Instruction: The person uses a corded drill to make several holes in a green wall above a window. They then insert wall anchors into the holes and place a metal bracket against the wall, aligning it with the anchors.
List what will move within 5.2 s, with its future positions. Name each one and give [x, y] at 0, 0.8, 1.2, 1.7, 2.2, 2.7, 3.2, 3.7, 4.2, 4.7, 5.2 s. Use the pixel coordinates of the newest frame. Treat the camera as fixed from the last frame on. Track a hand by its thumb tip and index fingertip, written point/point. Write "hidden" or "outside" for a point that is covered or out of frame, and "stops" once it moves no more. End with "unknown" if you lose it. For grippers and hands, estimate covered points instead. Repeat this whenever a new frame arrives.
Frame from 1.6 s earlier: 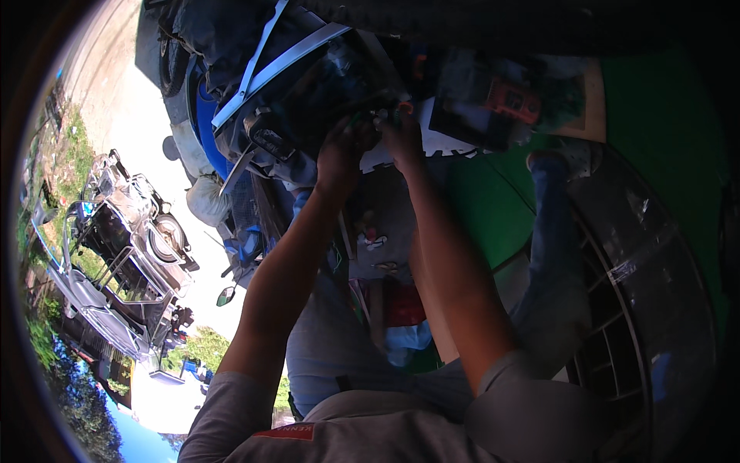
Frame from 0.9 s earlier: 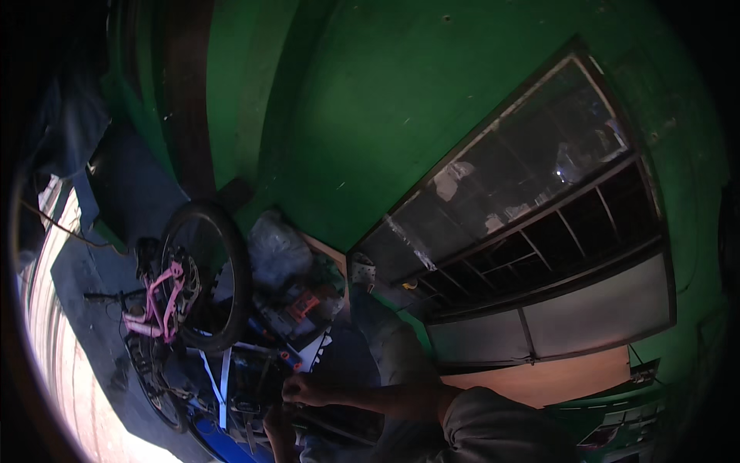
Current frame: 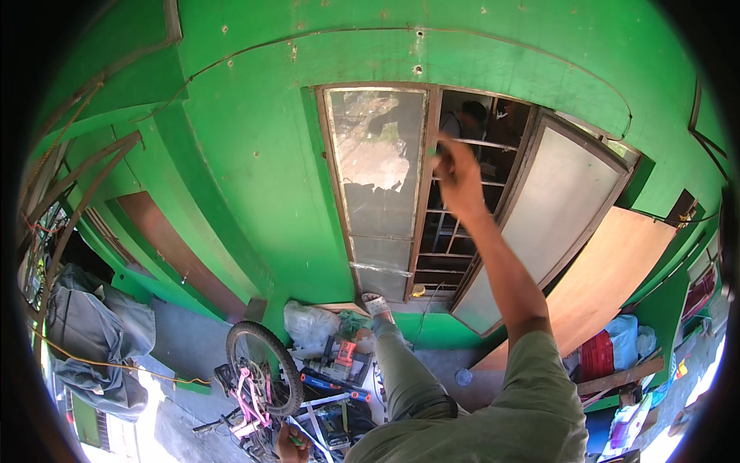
green wall anchor: [439, 150] [420, 76] [424, 71] [420, 72] stops
green wall anchor: [296, 441] [300, 443] [303, 438] [314, 431] [317, 428] [318, 433] [314, 404] [318, 355] [326, 370] [338, 371] [445, 12]
bunch of metal screws: hidden hidden [296, 428] [306, 420] [313, 415] [314, 418] [312, 413] [307, 376] [304, 387] [321, 393] hidden
left hand: [278, 423]/[290, 433] [285, 429]/[296, 436] [287, 424]/[298, 433] [299, 416]/[311, 424] [303, 415]/[315, 423] [304, 420]/[316, 428] [304, 408]/[313, 410] [303, 377]/[312, 368] [309, 397]/[319, 390] [326, 403]/[326, 399] [290, 419]/[298, 421]
right hand: [434, 161]/[434, 149] [417, 72]/[423, 63] [418, 69]/[428, 71] [419, 71]/[420, 69] [415, 70]/[418, 72] [414, 71]/[438, 76] [369, 180]/[381, 176] [335, 383]/[331, 374] [329, 383]/[318, 372] [360, 378]/[356, 373] [440, 17]/[444, 9]

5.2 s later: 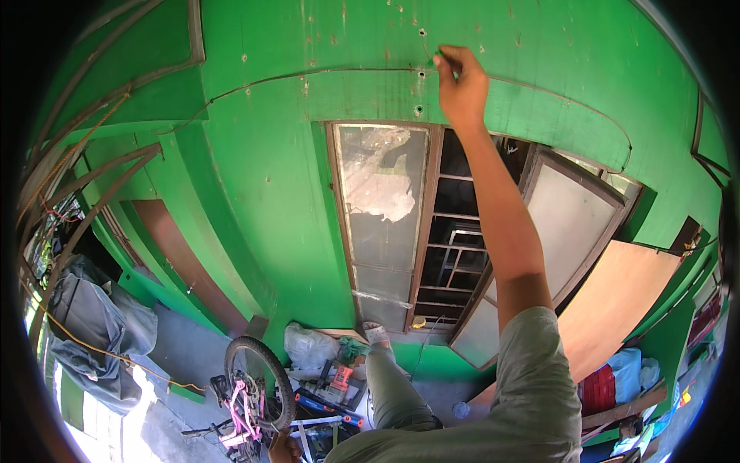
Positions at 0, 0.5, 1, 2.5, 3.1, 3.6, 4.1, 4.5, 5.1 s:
green wall anchor: [439, 56] [423, 31] stops
bunch of metal screws: hidden hidden hidden [340, 455] [344, 437] stops
left hand: [278, 432]/[285, 435] [287, 426]/[290, 430] [283, 423]/[291, 424] [334, 457]/[341, 452] [351, 440]/[347, 436] [357, 444]/[350, 438] [359, 446]/[349, 438] [367, 448]/[357, 443] [369, 443]/[362, 441]
right hand: [438, 59]/[442, 50] [425, 35]/[430, 32] outside [362, 425]/[366, 425] [348, 429]/[350, 428] [331, 416]/[331, 413] [309, 414]/[303, 411] [313, 414]/[307, 412] [331, 414]/[327, 414]

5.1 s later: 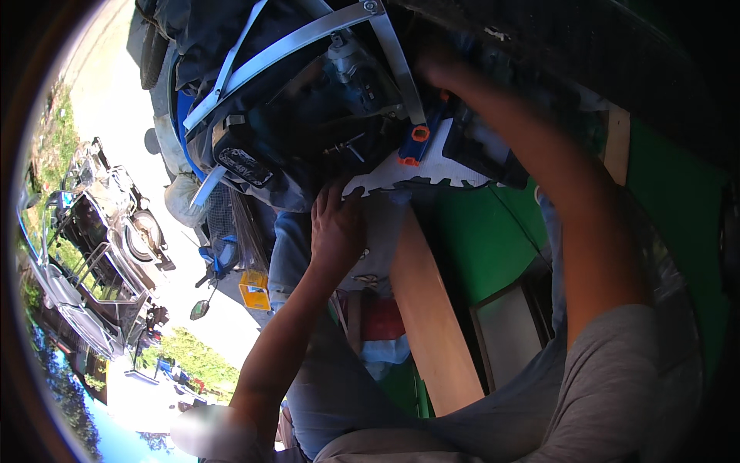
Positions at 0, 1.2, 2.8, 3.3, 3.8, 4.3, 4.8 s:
bunch of metal screws: hidden [433, 86] outside outside outside outside outside
left hand: [358, 214]/[359, 190] [381, 164]/[393, 149] unknown
right hand: [410, 63]/[405, 49] [457, 98]/[467, 96] unknown

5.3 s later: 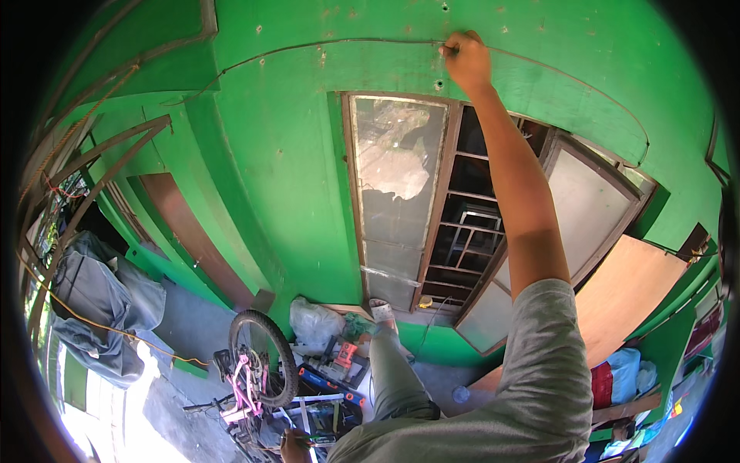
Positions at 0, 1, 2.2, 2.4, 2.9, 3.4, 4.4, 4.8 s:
green wall anchor: hidden hidden [317, 428] [316, 415] [304, 379] [252, 32] [248, 29] hidden
bunch of metal screws: [303, 439] [302, 421] [307, 440] [307, 428] [306, 416] hidden hidden hidden
left hand: [295, 434]/[299, 428] [297, 414]/[308, 418] [315, 435]/[315, 432] [315, 425]/[315, 422] [302, 411]/[311, 417] [293, 425]/[297, 426] [310, 434]/[302, 430] [305, 425]/[298, 423]
right hand: [441, 48]/[449, 45] [312, 423]/[305, 417] [322, 432]/[330, 431] [317, 423]/[328, 413] [317, 389]/[313, 379] [254, 21]/[258, 19] [260, 28]/[260, 23] [195, 27]/[199, 12]

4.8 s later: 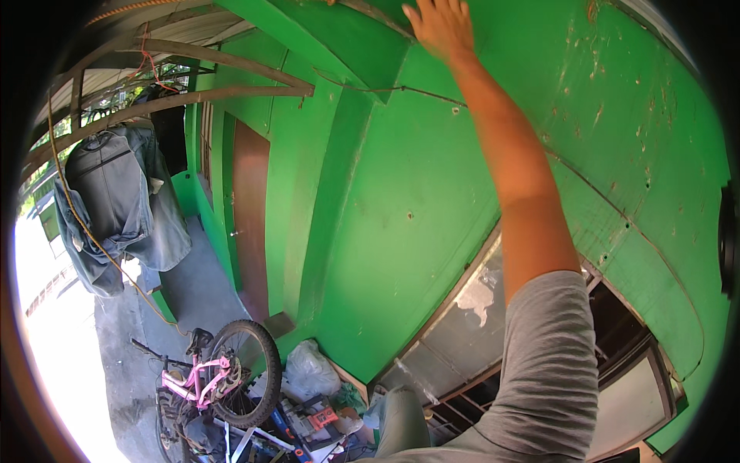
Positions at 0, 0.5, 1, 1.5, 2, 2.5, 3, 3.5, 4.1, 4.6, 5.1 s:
green wall anchor: hidden hidden hidden [214, 458] outside outside [453, 179] [452, 103] hidden hidden hidden
left hand: outside/[242, 456] [245, 456]/[238, 448] outside/[230, 460] [202, 458]/[210, 452] outside outside outside outside outside outside outside
right hand: [412, 16]/[424, 4] [406, 35]/[418, 23] [246, 371]/[247, 351] outside/[240, 449] outside outside [450, 180]/[454, 165] [454, 109]/[449, 102] [397, 78]/[403, 73] [351, 127]/[359, 118] outside

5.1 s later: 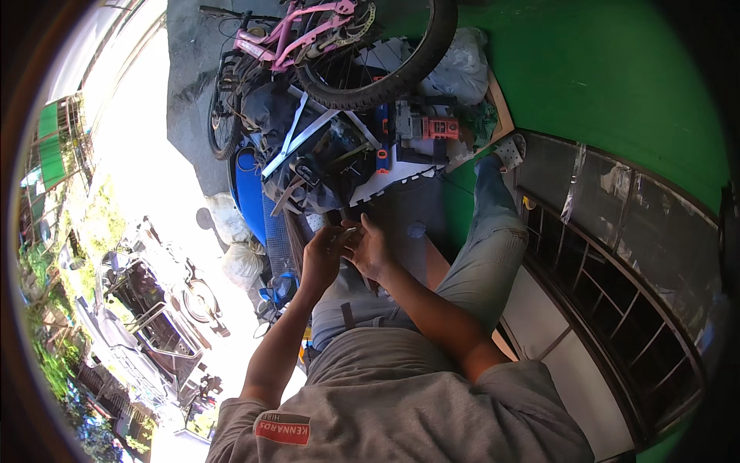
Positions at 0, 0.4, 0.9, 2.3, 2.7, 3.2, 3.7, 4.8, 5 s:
green wall anchor: hidden hidden hidden hidden hidden hidden [371, 137] [391, 184] [385, 185]
bunch of metal screws: [346, 240] [351, 195] [354, 169] hidden hidden hidden hidden hidden hidden
left hand: [346, 238]/[346, 230] [344, 242]/[334, 225] [335, 239]/[329, 227] [351, 148]/[353, 135] [350, 149]/[352, 136] [350, 149]/[352, 137] [356, 141]/[357, 126] [331, 183]/[333, 178] [347, 185]/[346, 175]
right hand: [366, 216]/[347, 222] [352, 181]/[351, 182] [352, 173]/[357, 171] [374, 140]/[369, 123] [363, 135]/[359, 127] [350, 121]/[350, 116] [369, 130]/[370, 133] [392, 184]/[393, 180] [389, 187]/[390, 184]

